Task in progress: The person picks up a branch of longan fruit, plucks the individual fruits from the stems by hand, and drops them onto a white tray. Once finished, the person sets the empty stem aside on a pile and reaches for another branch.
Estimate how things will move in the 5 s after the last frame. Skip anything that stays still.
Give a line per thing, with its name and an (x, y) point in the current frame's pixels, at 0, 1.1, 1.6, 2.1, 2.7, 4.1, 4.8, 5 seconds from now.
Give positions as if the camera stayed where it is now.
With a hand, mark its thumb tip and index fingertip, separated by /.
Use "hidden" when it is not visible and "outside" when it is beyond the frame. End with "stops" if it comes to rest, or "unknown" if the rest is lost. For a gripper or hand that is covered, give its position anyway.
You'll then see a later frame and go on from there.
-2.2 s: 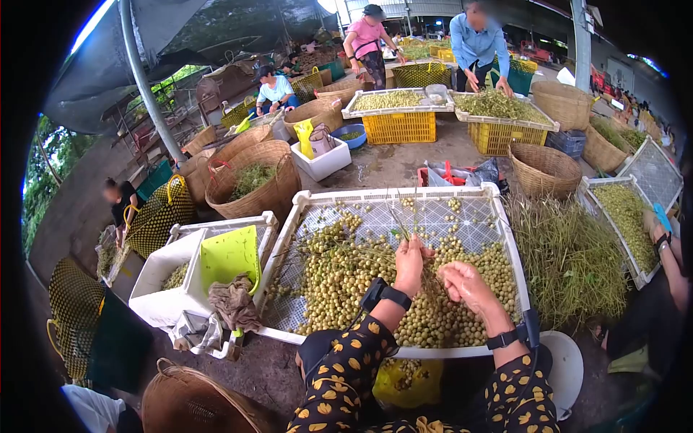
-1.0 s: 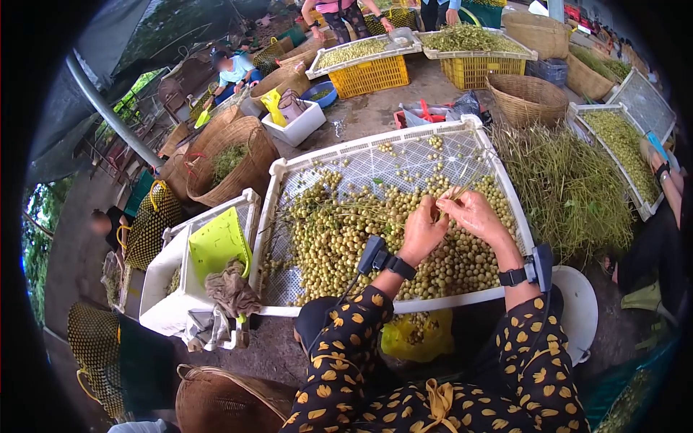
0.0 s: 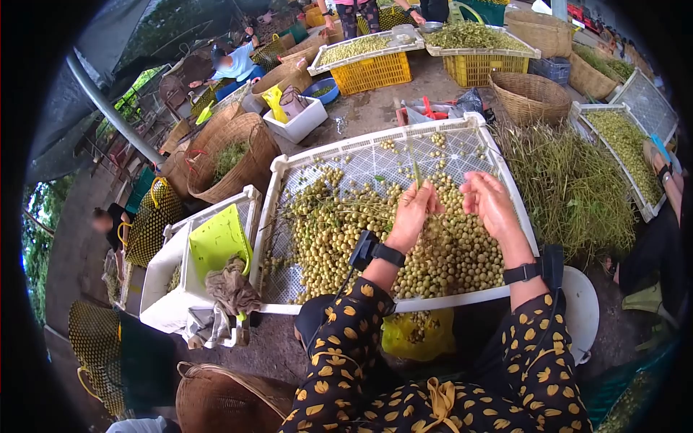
bunch of longan branches: (420, 193) (419, 196) (381, 186) (420, 210) (420, 199) (420, 185) (406, 182) (406, 180)
left hand: (427, 181)/(434, 194) (420, 189)/(423, 198) (377, 174)/(387, 181) (440, 207)/(427, 217) (428, 193)/(428, 204) (423, 187)/(425, 193) (411, 181)/(410, 195) (413, 183)/(412, 192)
right hand: (472, 177)/(464, 175) (444, 196)/(439, 195) (442, 228)/(440, 216) (456, 206)/(456, 206) (462, 192)/(457, 192) (434, 207)/(436, 207) (443, 209)/(439, 204) (442, 208)/(440, 202)

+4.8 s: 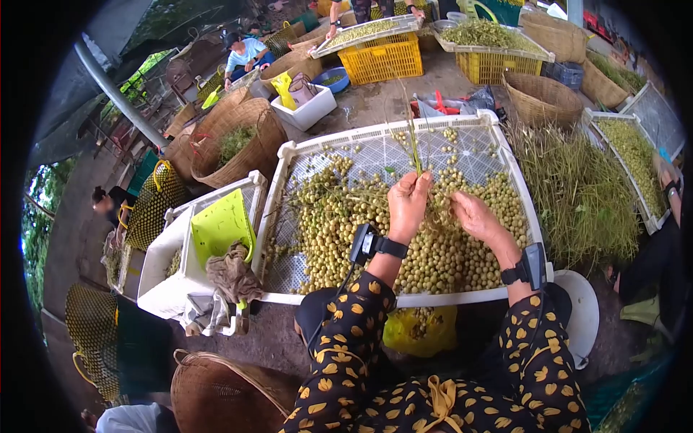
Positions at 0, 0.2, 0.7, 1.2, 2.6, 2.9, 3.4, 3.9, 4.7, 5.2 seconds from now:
bunch of longan branches: (420, 175) (422, 173) (403, 185) (379, 184) (391, 182) (385, 182) (390, 183) (388, 183) (396, 182) (398, 186)
left hand: (426, 175)/(424, 189) (429, 176)/(428, 186) (409, 189)/(407, 199) (385, 183)/(391, 190) (398, 178)/(403, 184) (390, 176)/(397, 180) (394, 175)/(402, 178) (393, 175)/(400, 178) (400, 177)/(408, 180) (400, 178)/(408, 183)
right hand: (456, 205)/(452, 199) (455, 204)/(453, 198) (448, 208)/(442, 203) (428, 209)/(433, 208) (436, 204)/(439, 195) (450, 198)/(451, 197) (422, 213)/(426, 212) (426, 208)/(425, 212) (428, 207)/(427, 208) (434, 209)/(436, 218)

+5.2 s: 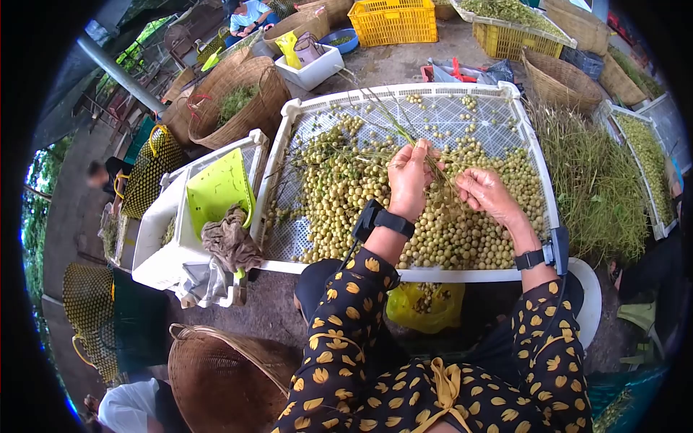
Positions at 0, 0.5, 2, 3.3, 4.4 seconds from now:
bunch of longan branches: (420, 149) (419, 147) (433, 156) (428, 153) (419, 149)
left hand: (423, 141)/(431, 147) (422, 140)/(428, 144) (435, 150)/(441, 164) (432, 146)/(437, 161) (437, 152)/(439, 151)
right hand: (458, 179)/(459, 188) (458, 176)/(458, 180) (456, 175)/(455, 182) (466, 180)/(465, 175) (452, 175)/(449, 174)

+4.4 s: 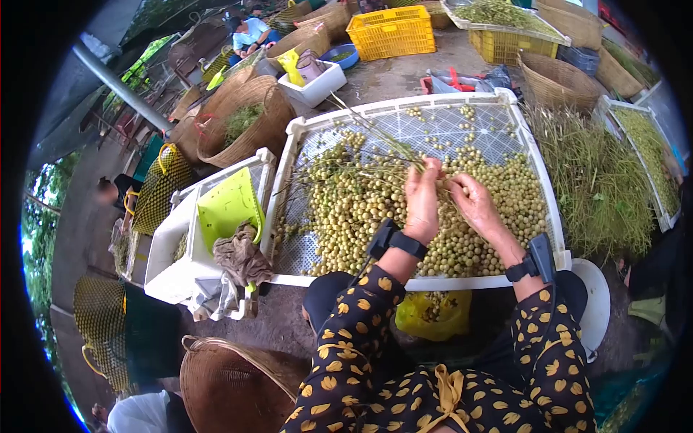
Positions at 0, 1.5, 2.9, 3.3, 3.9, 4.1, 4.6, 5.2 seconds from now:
bunch of longan branches: (417, 162) (354, 178) (405, 184) (399, 181) (412, 184) (413, 182) (404, 181) (395, 179)
left hand: (433, 164)/(436, 163) (358, 177)/(374, 181) (418, 193)/(427, 196) (412, 184)/(421, 189) (426, 190)/(436, 194) (430, 191)/(438, 196) (415, 186)/(423, 186) (407, 181)/(416, 187)
right hand: (450, 185)/(447, 184) (440, 241)/(437, 235) (444, 199)/(441, 199) (448, 198)/(443, 192) (457, 190)/(451, 194) (447, 199)/(440, 202) (441, 218)/(438, 220) (449, 203)/(441, 198)

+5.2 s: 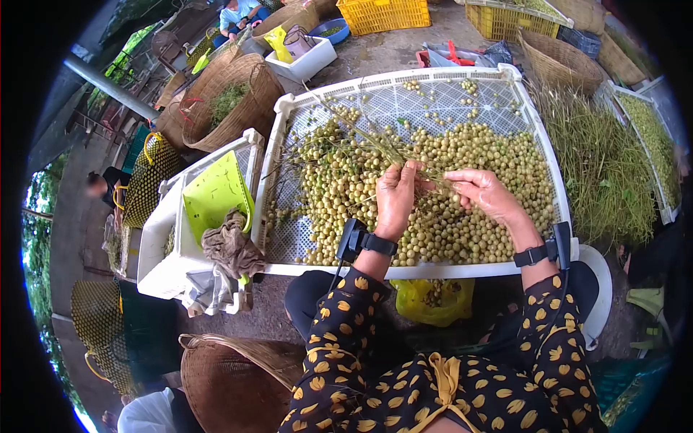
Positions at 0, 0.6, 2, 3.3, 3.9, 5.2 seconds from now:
bunch of longan branches: (396, 159) (388, 158) (402, 159) (384, 158) (397, 158) (376, 158)
left hand: (411, 161)/(420, 167) (400, 157)/(410, 162) (416, 163)/(424, 166) (389, 150)/(400, 156) (406, 151)/(418, 156) (375, 148)/(388, 165)
right hand: (456, 185)/(446, 180) (461, 187)/(464, 166) (454, 189)/(452, 184) (456, 181)/(455, 180) (435, 192)/(429, 190) (465, 192)/(462, 189)

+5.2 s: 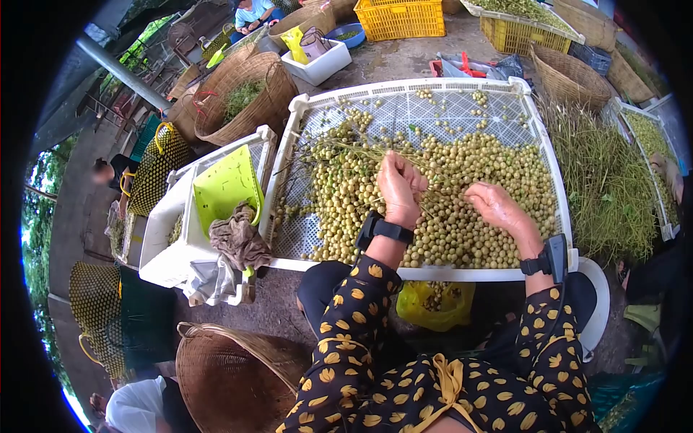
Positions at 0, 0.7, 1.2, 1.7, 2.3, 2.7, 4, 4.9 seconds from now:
bunch of longan branches: (388, 160) (405, 156) (378, 155) (491, 177) hidden hidden hidden hidden
left hand: (388, 151)/(400, 168) (407, 150)/(414, 171) (374, 148)/(387, 167) (489, 204)/(481, 201) (453, 199)/(445, 192) (415, 200)/(412, 205) (457, 178)/(457, 176) (447, 172)/(448, 179)
right hand: (470, 198)/(467, 195) (447, 201)/(445, 212) (473, 202)/(476, 211) (479, 182)/(491, 198) (520, 169)/(528, 151) (505, 177)/(508, 173) (456, 199)/(453, 200) (485, 173)/(476, 171)

